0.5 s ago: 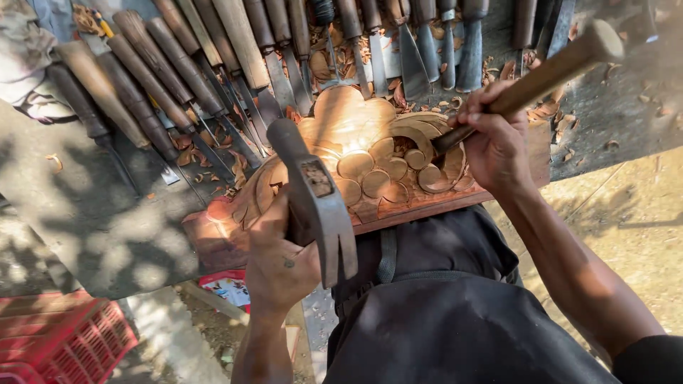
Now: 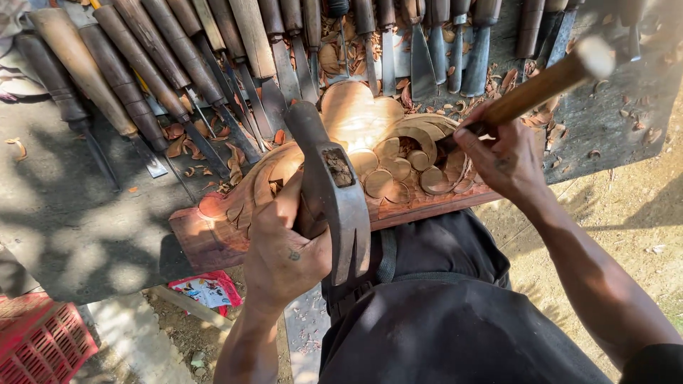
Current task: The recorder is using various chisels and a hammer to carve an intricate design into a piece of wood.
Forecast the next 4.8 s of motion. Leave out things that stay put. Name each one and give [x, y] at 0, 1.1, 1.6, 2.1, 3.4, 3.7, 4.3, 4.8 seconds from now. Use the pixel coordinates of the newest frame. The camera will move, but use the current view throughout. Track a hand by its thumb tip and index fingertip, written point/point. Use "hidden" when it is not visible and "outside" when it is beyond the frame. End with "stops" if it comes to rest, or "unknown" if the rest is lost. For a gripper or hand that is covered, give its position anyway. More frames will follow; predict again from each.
metal claw hammer: [332, 192] [602, 41] [541, 40] hidden [625, 24] [667, 31] [587, 73] [301, 95]
wooden-handled carving chisel: [525, 96] [475, 68] [464, 82] [464, 73] [496, 79] [508, 38] hidden hidden
left hand: [338, 214]/[331, 196] [457, 39]/[482, 25] [474, 40]/outside [454, 48]/[503, 10] [507, 43]/[553, 5] [498, 42]/[525, 19] [552, 56]/[615, 12] [549, 87]/[605, 21]
right hand: [463, 130]/[470, 125] [438, 131]/[444, 93] [436, 130]/[442, 89] [436, 134]/[442, 105] [443, 128]/[454, 107] [442, 126]/[450, 108] [442, 152]/[447, 154] [453, 147]/[452, 138]

